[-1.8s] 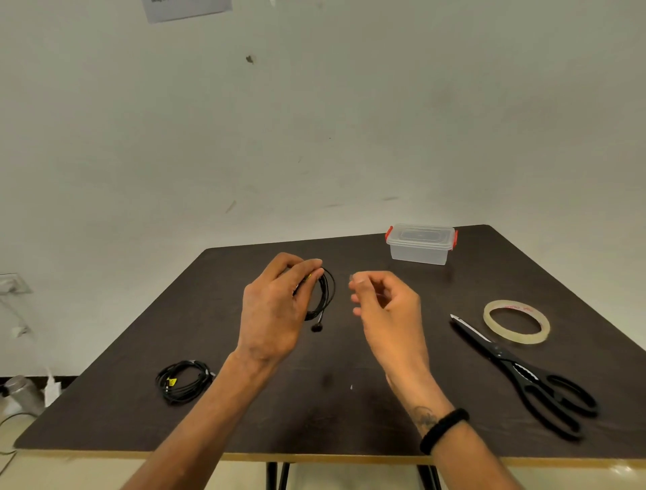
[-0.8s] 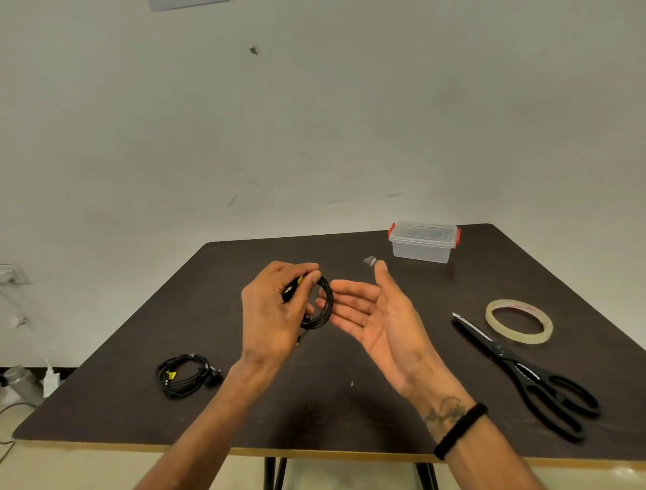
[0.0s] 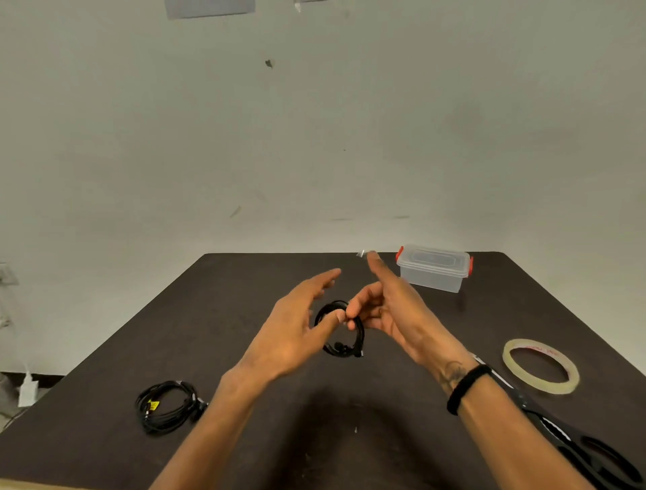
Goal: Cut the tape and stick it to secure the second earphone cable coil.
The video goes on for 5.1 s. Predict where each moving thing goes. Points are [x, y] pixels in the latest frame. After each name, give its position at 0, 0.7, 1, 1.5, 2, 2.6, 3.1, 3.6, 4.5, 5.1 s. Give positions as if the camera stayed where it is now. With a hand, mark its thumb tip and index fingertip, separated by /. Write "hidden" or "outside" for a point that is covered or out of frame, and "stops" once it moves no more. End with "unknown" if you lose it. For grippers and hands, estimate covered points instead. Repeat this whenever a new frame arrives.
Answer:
coiled black earphone cable with yellow tag: [340, 328] [347, 316] [349, 315] [346, 314] [340, 314] [343, 311] [345, 316] [353, 317] [349, 310] [346, 310]
small piece of clear tape: [362, 254] [360, 275] [351, 292] [351, 296] [345, 292] [348, 291] [348, 297] [353, 298] [351, 293] [343, 292]
left hand: [341, 310]/[338, 270] [342, 302]/[343, 295] [344, 302]/[344, 293] [345, 301]/[346, 291] [339, 298]/[338, 288] [341, 298]/[341, 285] [343, 301]/[343, 288] [346, 305]/[346, 293] [342, 300]/[341, 286] [338, 298]/[334, 284]
right hand: [372, 252]/[346, 314] [360, 273]/[360, 275] [353, 290]/[353, 291] [355, 293]/[349, 300] [354, 281]/[342, 296] [356, 285]/[349, 294] [349, 308]/[349, 299] [359, 301]/[358, 294] [358, 306]/[358, 284] [351, 302]/[355, 290]

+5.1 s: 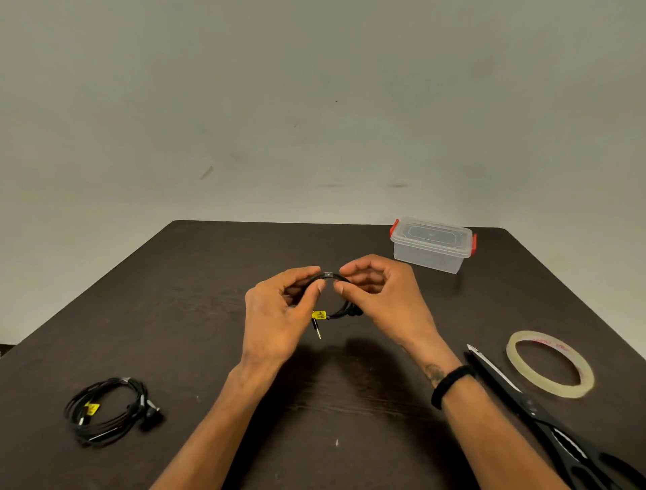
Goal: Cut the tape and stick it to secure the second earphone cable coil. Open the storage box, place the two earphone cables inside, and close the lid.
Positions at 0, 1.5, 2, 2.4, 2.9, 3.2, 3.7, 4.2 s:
coiled black earphone cable with yellow tag: [331, 297] [319, 327] [140, 370] [105, 385] [124, 370] stops
clear plastic storage box with red latches: [431, 253] [431, 253] [431, 253] [431, 253] [431, 253] [431, 253] [432, 251] [411, 262]
clear plastic box lid: [433, 235] [433, 235] [433, 235] [433, 235] [433, 235] [433, 235] [435, 235] [412, 242]
left hand: [322, 282]/[318, 265] [313, 297]/[314, 286] [178, 310]/[180, 312] [150, 329]/[153, 326] [215, 272]/[216, 280] [339, 259]/[338, 257] [411, 233]/[398, 238] [364, 230]/[365, 247]
right hand: [337, 287]/[342, 273] [329, 307]/[333, 302] [189, 325]/[195, 324] [148, 342]/[177, 324] [248, 286]/[266, 291] [389, 239]/[394, 247] [480, 248]/[488, 244] [455, 231]/[457, 239]

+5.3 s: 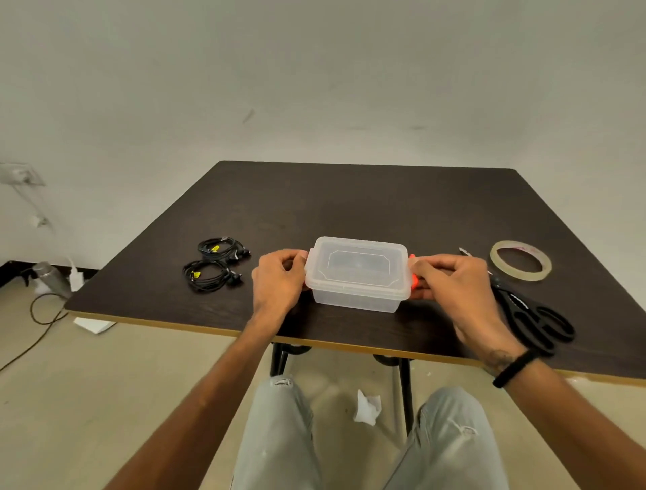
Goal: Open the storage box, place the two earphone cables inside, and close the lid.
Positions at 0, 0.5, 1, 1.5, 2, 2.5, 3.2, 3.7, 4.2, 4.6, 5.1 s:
coiled black earphone cable with yellow tag: [221, 250] [221, 250] [221, 250] [221, 250] [221, 250] [206, 244] [210, 246] [239, 222] [328, 168] [372, 217] [367, 269]
coiled black earphone cable with yellow tag: [209, 276] [209, 276] [209, 276] [209, 276] [209, 276] [214, 278] [206, 274] [205, 244] [301, 205] [347, 258] [344, 274]
clear plastic box lid: [358, 267] [360, 267] [365, 234] [337, 199] [332, 219] stops
left hand: [302, 252]/[311, 255] [302, 248]/[307, 275] [312, 213]/[312, 253] [284, 177]/[297, 206] [241, 219]/[239, 223] [204, 282]/[215, 266] [199, 277]/[202, 270] [196, 246]/[194, 253] [286, 215]/[287, 210] [337, 263]/[338, 260] [340, 282]/[343, 278]
right hand: [414, 263]/[410, 261] [418, 260]/[412, 274] [415, 223]/[410, 230] [367, 170]/[367, 182] [328, 200]/[329, 203] [222, 258]/[214, 245] [223, 252]/[223, 242] [246, 231]/[251, 235] [330, 177]/[332, 183] [375, 225]/[376, 229] [368, 277]/[373, 282]

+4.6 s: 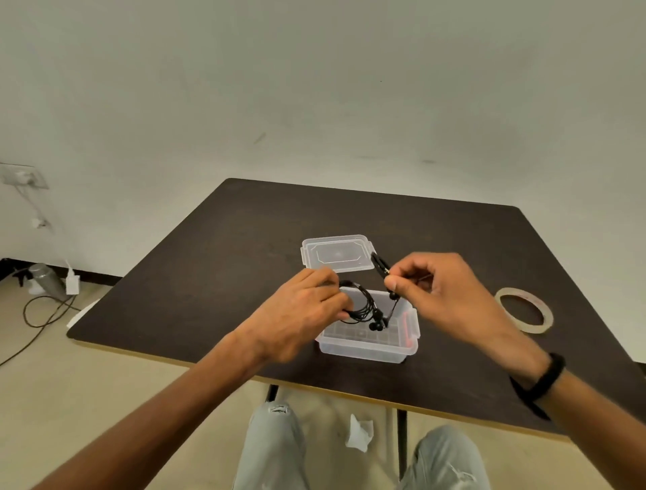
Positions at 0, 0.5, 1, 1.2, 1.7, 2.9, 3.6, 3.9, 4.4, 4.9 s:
coiled black earphone cable with yellow tag: [384, 271] [375, 315] [373, 326] stops
coiled black earphone cable with yellow tag: [355, 303] [351, 316] [345, 322] stops
clear plastic box lid: [338, 254] [338, 254] [338, 254] [338, 254] [345, 252] [366, 301] [365, 317] stops
left hand: [348, 314]/[348, 308] [348, 329]/[351, 324] [350, 281]/[344, 286] [306, 246]/[303, 259] [310, 243]/[311, 259] [308, 298]/[311, 294] [318, 312]/[311, 310] [318, 311]/[307, 301] [319, 310]/[311, 297] [317, 309]/[311, 296]
right hand: [387, 281]/[387, 285] [376, 327]/[381, 332] [378, 321]/[381, 330] [372, 252]/[380, 258] [379, 252]/[381, 262] [424, 315]/[422, 291] [407, 329]/[422, 317] [407, 332]/[415, 336] [409, 330]/[418, 330] [408, 326]/[415, 316]

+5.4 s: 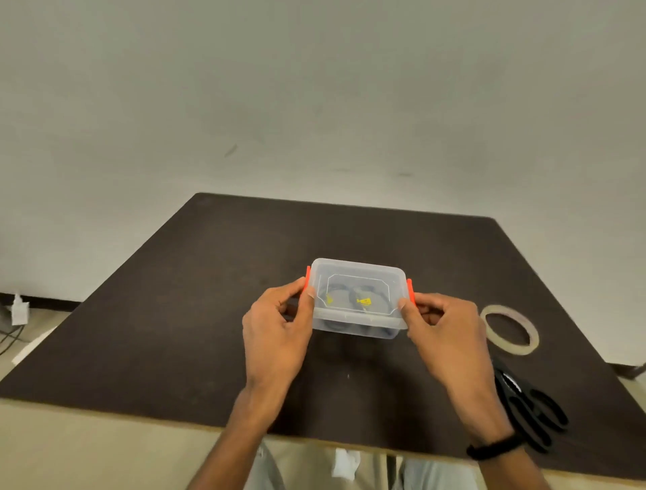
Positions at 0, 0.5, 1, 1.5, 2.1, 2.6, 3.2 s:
coiled black earphone cable with yellow tag: [369, 304] [360, 220] [350, 220] hidden hidden hidden hidden
coiled black earphone cable with yellow tag: [338, 302] [339, 220] [331, 220] hidden hidden hidden hidden
clear plastic storage box with red latches: [358, 308] [350, 219] [342, 217] stops
clear plastic box lid: [358, 292] [351, 203] [343, 204] stops
black scissors: [515, 389] [515, 389] [515, 389] [515, 389] [510, 380] [521, 398] [585, 374]
left hand: [309, 290]/[303, 278] [316, 207]/[316, 204] [315, 206]/[316, 206] [383, 234]/[386, 227] [450, 331]/[460, 320] [454, 334]/[464, 327] [508, 367]/[472, 325]
right hand: [404, 302]/[401, 302] [380, 203]/[380, 219] [371, 208]/[376, 217] [408, 223]/[412, 221] [503, 417]/[521, 362] [527, 445]/[527, 394] [567, 389]/[602, 376]

